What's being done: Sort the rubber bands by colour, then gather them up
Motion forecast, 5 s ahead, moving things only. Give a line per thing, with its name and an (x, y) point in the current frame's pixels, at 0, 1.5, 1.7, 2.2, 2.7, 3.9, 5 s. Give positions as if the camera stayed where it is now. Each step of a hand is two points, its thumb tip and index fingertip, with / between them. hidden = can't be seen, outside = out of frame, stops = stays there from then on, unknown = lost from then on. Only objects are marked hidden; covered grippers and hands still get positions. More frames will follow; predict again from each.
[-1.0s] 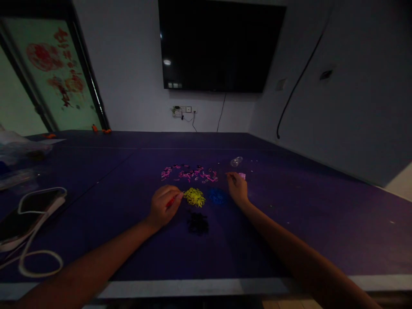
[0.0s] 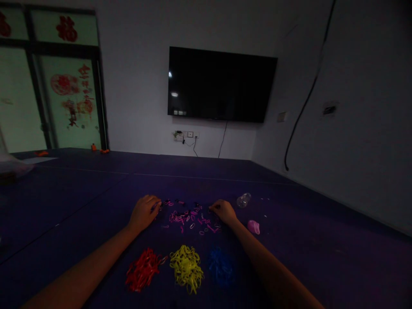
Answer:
left hand: (161, 204)/(163, 203) (171, 211)/(171, 214) (171, 211)/(172, 214) (172, 215)/(173, 219) stops
right hand: (210, 206)/(211, 210) (205, 208)/(202, 209) (206, 206)/(204, 207) (205, 209)/(202, 210) (205, 210)/(200, 210) (204, 208)/(201, 208) (209, 209)/(202, 206)

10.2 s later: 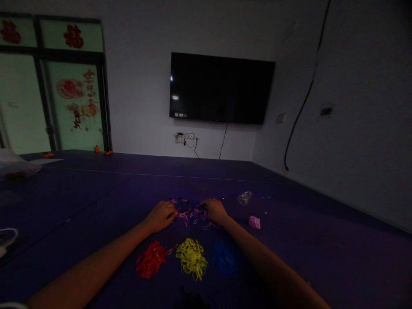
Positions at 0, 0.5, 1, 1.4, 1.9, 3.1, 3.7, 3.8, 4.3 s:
small bunch of black rubber bands: (207, 204) (207, 203) (210, 203) (220, 201) hidden (211, 203) hidden hidden hidden
right hand: (207, 209)/(200, 206) (210, 203)/(203, 203) (209, 202)/(207, 200) (218, 196)/(218, 193) (206, 209)/(211, 212) (209, 195)/(212, 199) (208, 193)/(214, 201) (205, 195)/(212, 202) (205, 202)/(201, 203)

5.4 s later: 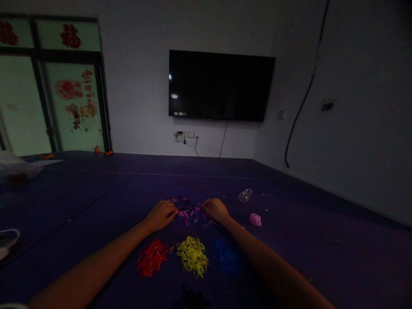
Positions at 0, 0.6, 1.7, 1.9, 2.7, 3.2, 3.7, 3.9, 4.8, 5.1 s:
left hand: (177, 212)/(176, 217) (178, 212)/(177, 217) (178, 212)/(177, 217) (178, 212)/(177, 217) (177, 212)/(176, 217) (177, 212)/(177, 217) (177, 212)/(176, 217) (177, 212)/(176, 217) (184, 211)/(189, 210) (186, 217)/(194, 212)
right hand: (203, 206)/(202, 209) (204, 205)/(204, 207) (204, 208)/(201, 208) (204, 207)/(202, 208) (218, 192)/(218, 195) (215, 197)/(215, 197) (212, 195)/(214, 198) (212, 198)/(215, 199) (199, 198)/(206, 207) (195, 209)/(191, 211)

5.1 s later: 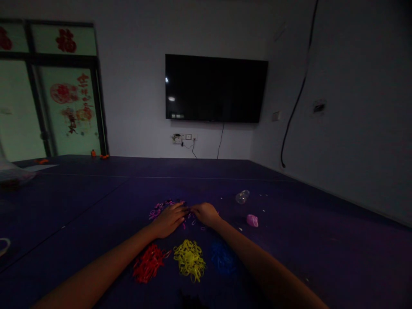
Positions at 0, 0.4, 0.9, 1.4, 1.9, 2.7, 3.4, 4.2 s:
left hand: (183, 220)/(191, 215) (183, 220)/(190, 216) (178, 214)/(182, 210) (183, 218)/(188, 214) stops
right hand: (192, 212)/(189, 213) (192, 214)/(188, 211) (193, 213)/(189, 212) (192, 211)/(194, 214) (195, 212)/(192, 213) (196, 211)/(195, 212) (204, 193)/(205, 198) unknown

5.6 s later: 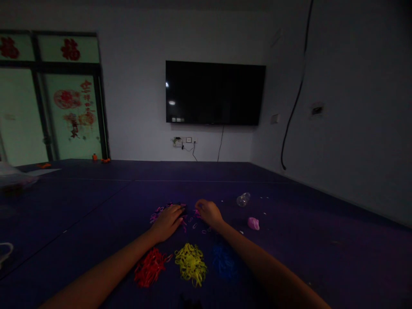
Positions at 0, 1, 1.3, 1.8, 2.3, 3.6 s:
right hand: (198, 209)/(195, 209) (205, 212)/(205, 217) (204, 215)/(202, 216) (203, 214)/(201, 215) (202, 212)/(204, 212) (200, 203)/(205, 207)

